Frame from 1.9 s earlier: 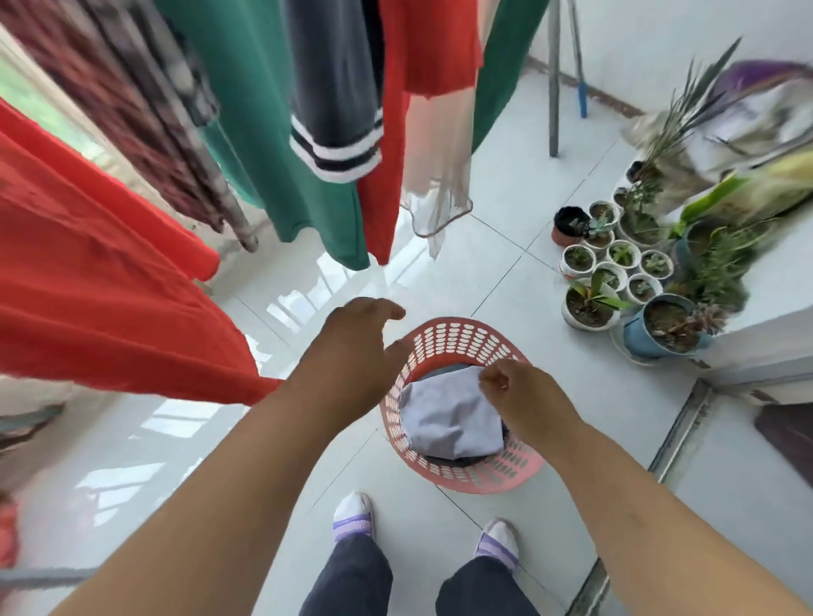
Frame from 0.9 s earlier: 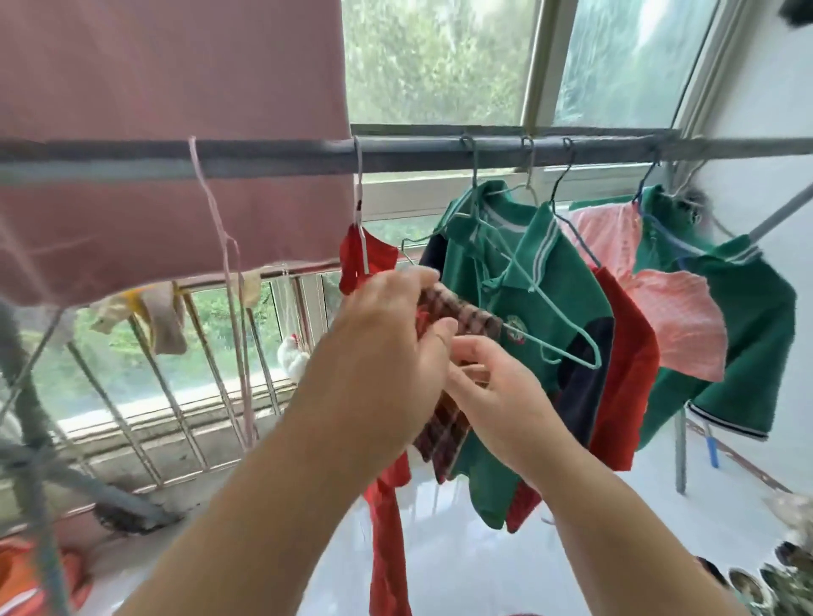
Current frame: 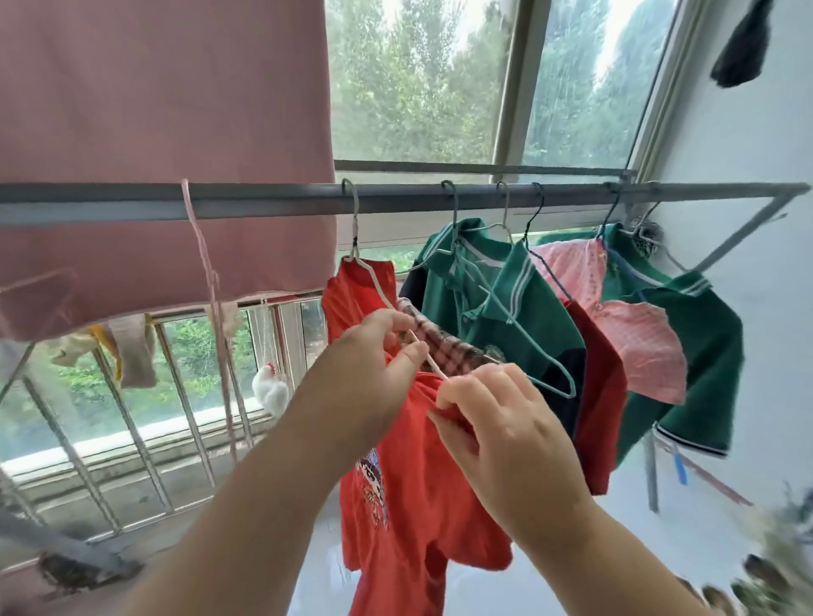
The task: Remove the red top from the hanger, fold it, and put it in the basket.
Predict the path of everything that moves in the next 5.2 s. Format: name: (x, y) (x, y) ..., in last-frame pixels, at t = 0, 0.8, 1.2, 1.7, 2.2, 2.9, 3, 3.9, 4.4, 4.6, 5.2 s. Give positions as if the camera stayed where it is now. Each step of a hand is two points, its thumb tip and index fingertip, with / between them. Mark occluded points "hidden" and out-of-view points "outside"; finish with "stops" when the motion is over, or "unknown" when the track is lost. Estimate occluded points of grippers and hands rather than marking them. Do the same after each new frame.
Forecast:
red top with embroidered face: (409, 476) (419, 503) (462, 534) (497, 594) (509, 588) outside outside (499, 593) (563, 601) outside (534, 558)
white wire hanger: (387, 302) (449, 326) (393, 332) stops
left hand: (427, 341)/(421, 323) (461, 243)/(483, 233) (424, 343)/(413, 312) (572, 472)/(553, 402) (548, 447)/(556, 458) (562, 539)/(560, 552) (566, 522)/(564, 546) (558, 493)/(528, 507) (549, 531)/(523, 526) (633, 541)/(613, 523) (553, 443)/(580, 446)
right hand: (438, 403)/(447, 403) (448, 414)/(441, 400) (467, 428)/(461, 422) (527, 398)/(533, 392) (548, 579)/(557, 548) (584, 496)/(557, 520) (588, 499)/(573, 515) (618, 501)/(618, 512) (674, 460)/(678, 478) (611, 463)/(618, 476) (646, 495)/(643, 485)

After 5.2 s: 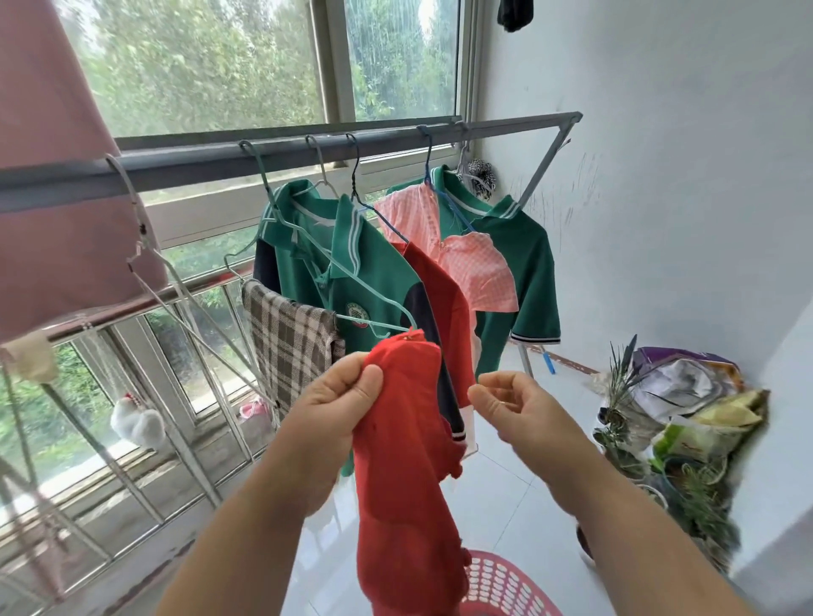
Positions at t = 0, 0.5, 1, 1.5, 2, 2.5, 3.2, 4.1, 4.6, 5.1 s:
red top with embroidered face: (406, 476) (389, 484) (458, 494) (424, 452) (402, 450) (402, 458) (443, 459) (435, 484) (432, 472) (440, 465)
left hand: (381, 373)/(406, 367) (385, 379)/(367, 355) (418, 392)/(415, 400) (371, 371)/(367, 378) (360, 337)/(342, 344) (327, 370)/(321, 358) (351, 389)/(326, 392) (415, 421)/(420, 375) (409, 367)/(399, 409) (412, 383)/(405, 390)
right hand: (468, 389)/(473, 382) (425, 384)/(424, 408) (427, 400)/(422, 390) (465, 395)/(474, 385) (467, 393)/(484, 398) (478, 385)/(473, 394) (500, 351)/(502, 356) (426, 388)/(421, 386) (454, 385)/(452, 368) (460, 389)/(457, 368)

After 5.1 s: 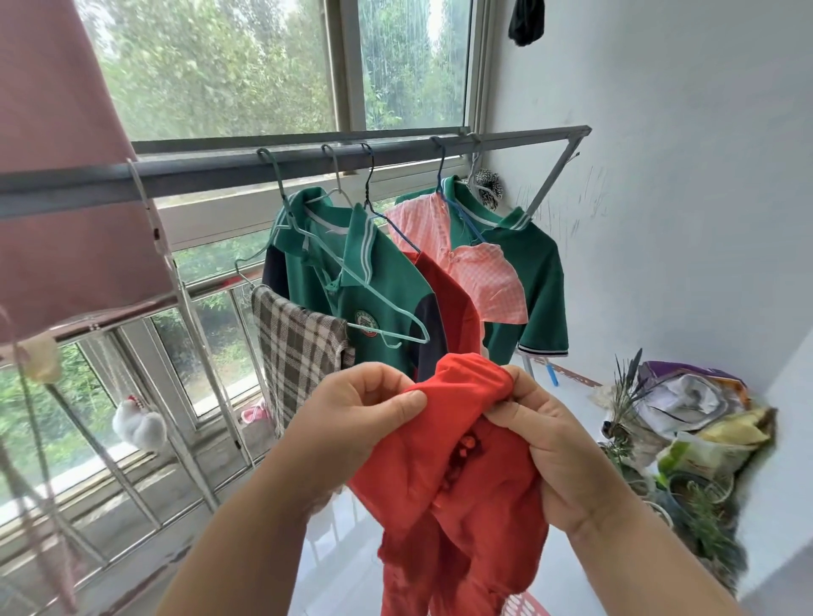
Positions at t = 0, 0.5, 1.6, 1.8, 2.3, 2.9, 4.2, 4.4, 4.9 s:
red top with embroidered face: (457, 483) (433, 485) (444, 476) (433, 477) (433, 490) (446, 492) (429, 480) (438, 482) (453, 489)
left hand: (429, 398)/(422, 404) (354, 362)/(352, 360) (360, 364)/(343, 369) (364, 364)/(343, 372) (363, 373)/(351, 391) (388, 405)/(383, 422) (434, 390)/(442, 404) (433, 410)/(435, 400) (442, 405)/(433, 421)
right hand: (477, 404)/(475, 383) (497, 438)/(505, 411) (515, 382)/(515, 380) (524, 376)/(523, 374) (519, 367)/(520, 386) (516, 355)/(511, 386) (420, 422)/(423, 347) (430, 407)/(428, 381) (459, 378)/(476, 347)

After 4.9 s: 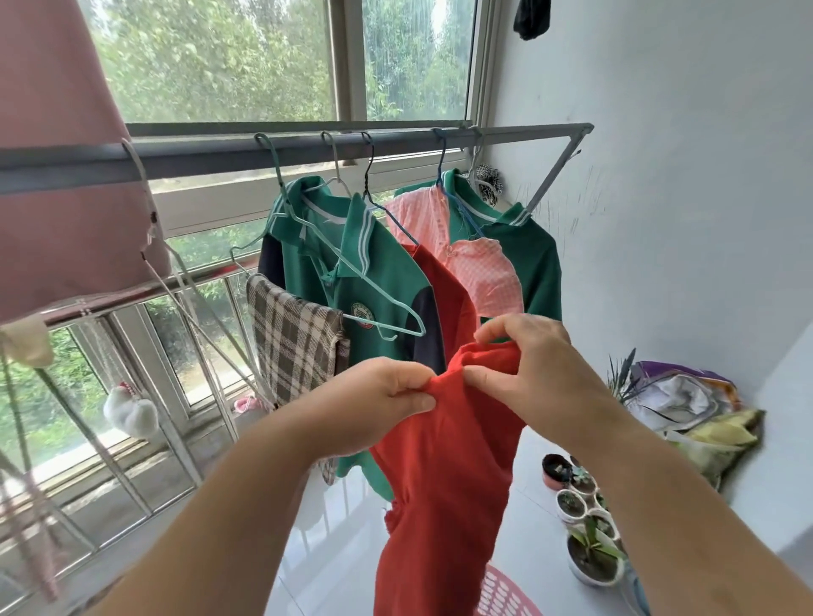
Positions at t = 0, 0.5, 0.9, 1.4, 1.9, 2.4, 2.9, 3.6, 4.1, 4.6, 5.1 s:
red top with embroidered face: (445, 483) (424, 500) (480, 465) (497, 440) (475, 457) (488, 512) (518, 527) (525, 561) (494, 596) (491, 591) (494, 537)
left hand: (435, 399)/(426, 414) (426, 401)/(412, 347) (421, 507)/(441, 452) (431, 434)/(434, 446) (496, 346)/(486, 368) (480, 394)/(464, 421) (471, 455)/(468, 475) (471, 525)/(476, 539) (458, 574)/(459, 592) (472, 596)/(469, 582) (467, 546)/(471, 539)
right hand: (454, 372)/(472, 342) (420, 402)/(439, 404) (457, 369)/(446, 360) (517, 328)/(516, 311) (578, 366)/(580, 378) (549, 466)/(511, 506) (573, 498)/(556, 500) (565, 552)/(563, 537) outside/(522, 612) outside/(517, 596) (525, 572)/(522, 565)

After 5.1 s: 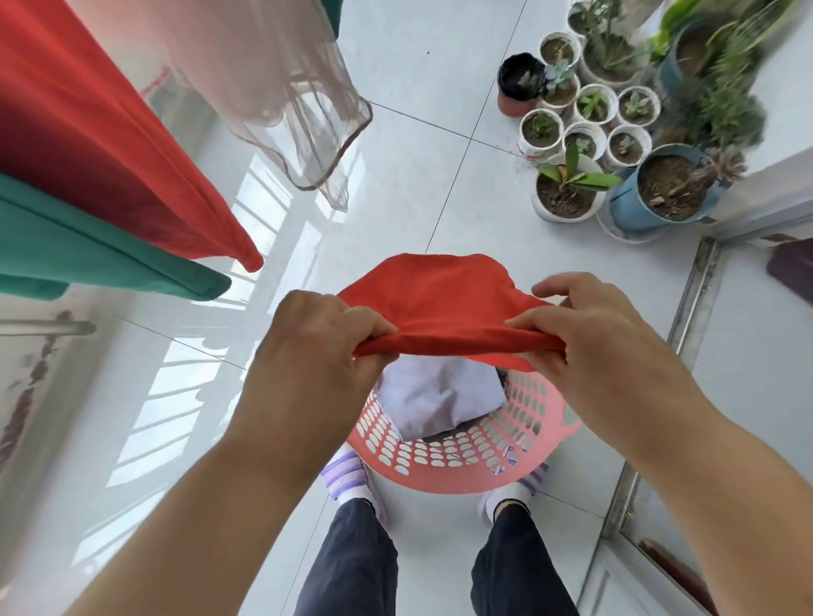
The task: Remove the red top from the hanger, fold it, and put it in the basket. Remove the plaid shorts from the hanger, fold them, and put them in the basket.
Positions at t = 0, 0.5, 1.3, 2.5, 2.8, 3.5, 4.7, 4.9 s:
red top with embroidered face: (442, 305) (434, 393) (433, 378) (437, 368) (436, 374) stops
left hand: (386, 350)/(391, 333) (410, 461)/(411, 448) (411, 362)/(404, 354) (406, 342)/(394, 351) (401, 417)/(390, 405) (410, 375)/(407, 367) unknown
right hand: (515, 350)/(506, 332) (489, 501)/(477, 473) (461, 348)/(462, 344) (463, 381)/(480, 386) (482, 407)/(495, 394) (488, 387)/(484, 387) unknown

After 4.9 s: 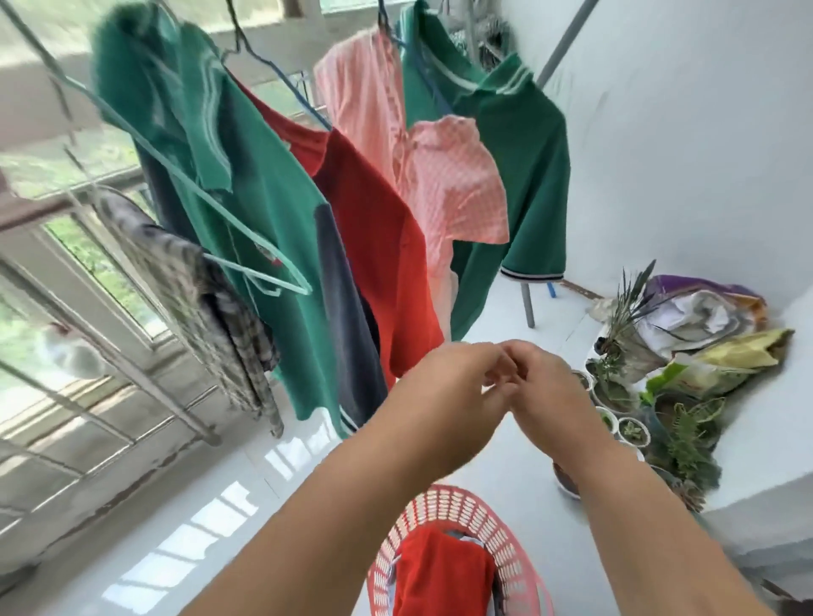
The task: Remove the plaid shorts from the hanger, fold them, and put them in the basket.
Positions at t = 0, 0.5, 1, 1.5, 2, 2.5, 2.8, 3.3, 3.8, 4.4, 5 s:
plaid shorts: (197, 311) (197, 311) (211, 330) (235, 326) (232, 341) (264, 332) (240, 312) (247, 333) (222, 313) (261, 366) (395, 418)
mint green wire hanger: (171, 197) (171, 197) (194, 189) (188, 183) (173, 177) (173, 171) (173, 184) (165, 184) (159, 182) (190, 145) (116, 171)
left hand: (516, 376)/(523, 364) (272, 167)/(282, 137) (197, 227)/(189, 210) (157, 246)/(178, 211) (100, 204)/(136, 211) (234, 235)/(208, 236) (181, 227)/(185, 232) (214, 253)/(215, 239) (75, 206)/(112, 216) (188, 367)/(182, 341) (347, 387)/(375, 385)
right hand: (495, 378)/(481, 374) (349, 206)/(326, 198) (227, 244)/(228, 243) (235, 229)/(249, 250) (269, 198)/(281, 219) (291, 193)/(297, 207) (273, 214)/(285, 220) (265, 218)/(277, 231) (272, 218)/(281, 233) (299, 199)/(298, 215) (470, 378)/(419, 336)

